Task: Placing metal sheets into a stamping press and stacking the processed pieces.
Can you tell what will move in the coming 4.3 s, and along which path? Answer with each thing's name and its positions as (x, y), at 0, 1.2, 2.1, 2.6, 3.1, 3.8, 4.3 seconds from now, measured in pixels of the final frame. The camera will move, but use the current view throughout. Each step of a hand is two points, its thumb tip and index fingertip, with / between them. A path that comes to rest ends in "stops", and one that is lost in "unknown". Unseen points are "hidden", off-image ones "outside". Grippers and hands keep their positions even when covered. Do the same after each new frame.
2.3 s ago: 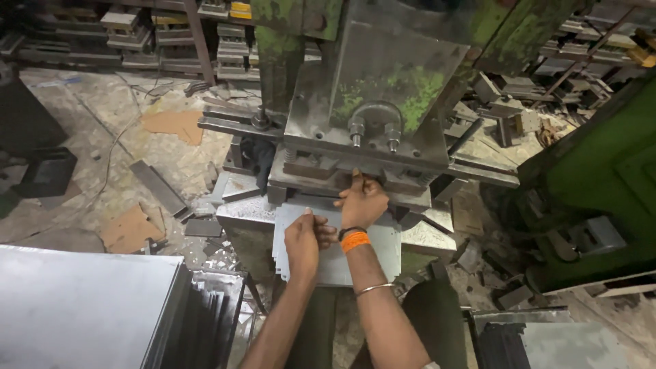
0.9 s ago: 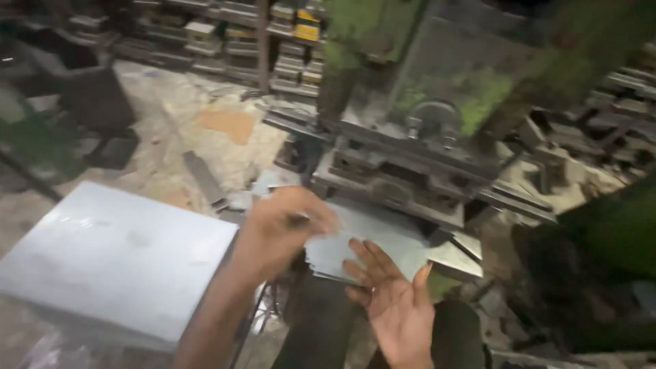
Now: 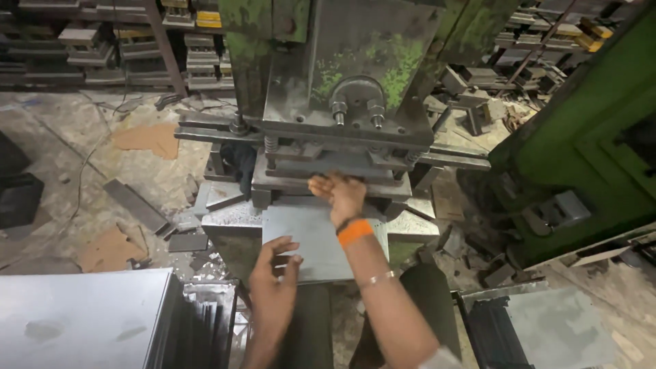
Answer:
grey metal sheet: (338, 166) (330, 160) (317, 172) (259, 302) stops
grey metal sheet: (67, 323) (67, 323) (67, 323) (32, 326) (68, 328) (26, 301) (334, 223)
left hand: (296, 262)/(289, 239) (317, 233)/(318, 224) (202, 253)/(173, 223) outside outside outside (267, 221)/(273, 215)
right hand: (334, 173)/(328, 177) (333, 171)/(329, 181) (336, 171)/(332, 172) (332, 264)/(328, 272) outside/(131, 358) (190, 367)/(197, 308) (343, 264)/(346, 276)

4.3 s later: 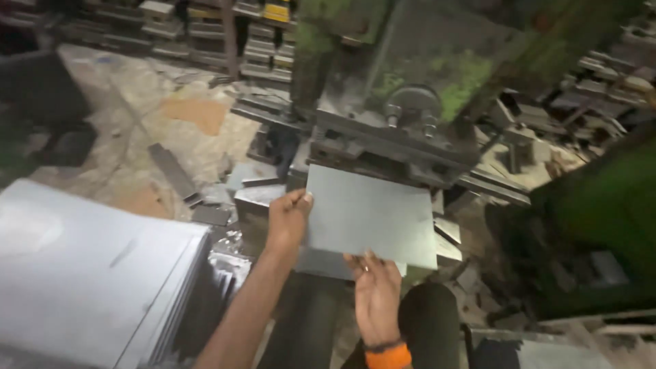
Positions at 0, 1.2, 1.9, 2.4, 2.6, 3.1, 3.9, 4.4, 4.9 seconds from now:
grey metal sheet: (369, 216) (378, 165) (379, 159) (374, 167) (372, 167) (371, 193) (356, 237) stops
grey metal sheet: (87, 277) (87, 277) (87, 277) (87, 277) (87, 277) (87, 277) (98, 265) (121, 249) (120, 253)
left hand: (306, 199)/(312, 195) (343, 231)/(347, 226) (343, 230)/(346, 227) (340, 228)/(345, 226) (339, 227)/(345, 225) (271, 195)/(256, 169) outside (26, 181)/outside (5, 179)/outside
right hand: (372, 256)/(372, 268) (375, 175)/(372, 172) (377, 173)/(370, 177) (374, 172)/(368, 177) (372, 176)/(368, 179) (372, 224)/(367, 230) (147, 366)/(146, 317) (138, 341)/(144, 283) (137, 337)/(152, 278)

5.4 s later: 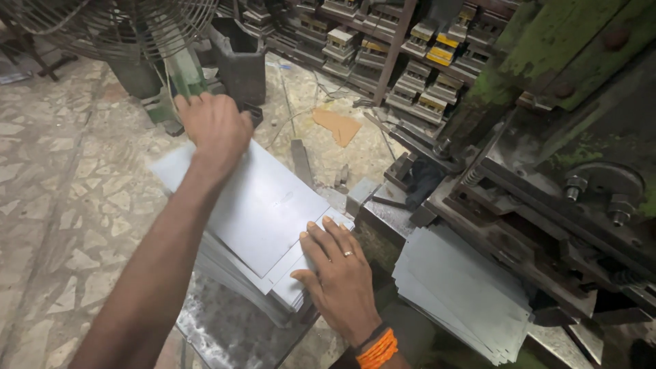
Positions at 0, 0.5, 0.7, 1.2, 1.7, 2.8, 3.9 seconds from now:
grey metal sheet: (256, 205) (242, 198) (241, 198) (370, 235) (443, 289) (404, 321) (400, 326)
left hand: (250, 114)/(218, 117) (237, 152)/(189, 144) (219, 149)/(180, 154) (394, 186)/(361, 185) (489, 252)/(466, 215) (443, 282)/(430, 274) (441, 290)/(422, 275)
right hand: (291, 273)/(302, 239) (312, 264)/(313, 235) (312, 262)/(313, 237) (447, 285)/(454, 260) (476, 342)/(480, 345) (527, 355)/(527, 338) outside

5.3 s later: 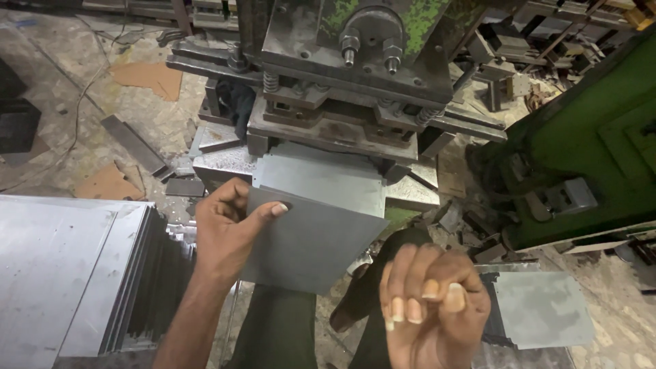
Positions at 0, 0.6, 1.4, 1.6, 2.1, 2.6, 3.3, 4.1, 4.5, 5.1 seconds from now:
grey metal sheet: hidden hidden (307, 237) (340, 236) (352, 162) (339, 133) (349, 103) (345, 100) (348, 102) (347, 109)
grey metal sheet: (305, 241) (306, 237) (299, 242) (292, 255) (281, 276) (277, 281) (283, 284) (289, 282) (286, 277) (283, 275)
left hand: (280, 209)/(257, 212) (275, 202)/(252, 204) (255, 205)/(247, 204) (244, 215)/(239, 215) (228, 293)/(223, 293) (216, 298)/(219, 292) (227, 307)/(228, 304) (235, 304)/(236, 299) (231, 299)/(233, 293) (230, 296)/(228, 293)
right hand: (446, 297)/(431, 294) (380, 236)/(382, 207) (346, 223)/(341, 231) (347, 238)/(342, 244) (355, 215)/(355, 207) (344, 178)/(341, 186) (347, 118)/(341, 120) (338, 127)/(333, 136) stops

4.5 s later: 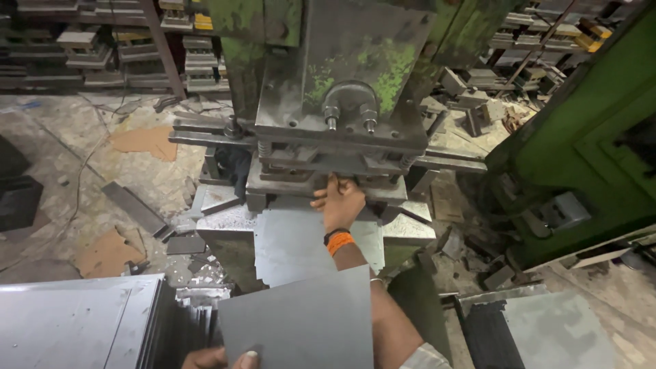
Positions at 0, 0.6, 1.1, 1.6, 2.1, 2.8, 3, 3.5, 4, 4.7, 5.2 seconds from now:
grey metal sheet: (336, 164) (336, 169) (330, 201) (318, 242) stops
grey metal sheet: (299, 328) (296, 326) (284, 316) (329, 289) (338, 211) (335, 160) (333, 160) (336, 159) (339, 161) (340, 162) (338, 169)
left hand: (247, 359)/(248, 352) (245, 356)/(242, 352) (236, 342)/(229, 345) (293, 241)/(289, 238) (259, 230)/(283, 235) (309, 248)/(313, 247) (311, 237)/(317, 235) (315, 237)/(320, 236) (317, 240)/(322, 238) (317, 246)/(319, 240) (317, 246)/(321, 239)
right hand: (332, 177)/(329, 186) (333, 175)/(328, 183) (337, 240)/(334, 248) (377, 278)/(363, 272) (353, 235)/(364, 245) (335, 161)/(322, 176) (336, 161)/(328, 172) (336, 168)/(334, 172) (333, 170)/(334, 178) stops

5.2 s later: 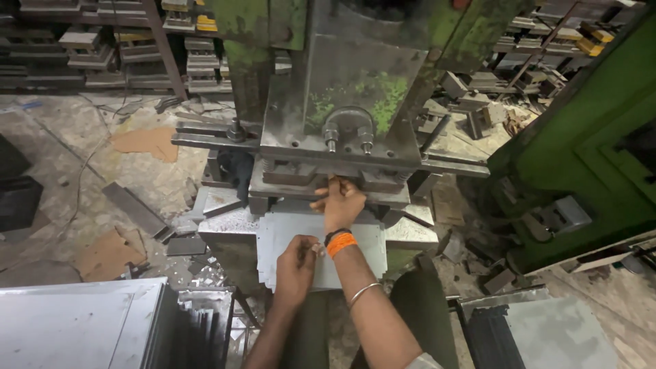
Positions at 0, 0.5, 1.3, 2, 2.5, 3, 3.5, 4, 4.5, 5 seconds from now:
grey metal sheet: (336, 174) (327, 206) (322, 245) stops
left hand: (314, 251)/(318, 245) (288, 276)/(288, 264) (353, 297)/(358, 280) (353, 296)/(356, 279) (350, 288)/(360, 284) (358, 289)/(373, 286) (374, 307)/(384, 291) (361, 302)/(365, 290) (324, 285)/(336, 281) (151, 285)/(168, 299)
right hand: (334, 178)/(329, 181) (330, 238)/(330, 240) (357, 282)/(340, 293) (355, 285)/(341, 296) (361, 290)/(354, 313) (366, 292)/(363, 329) (378, 297)/(360, 295) (369, 288)/(364, 309) (344, 274)/(337, 290) (194, 317)/(189, 306)

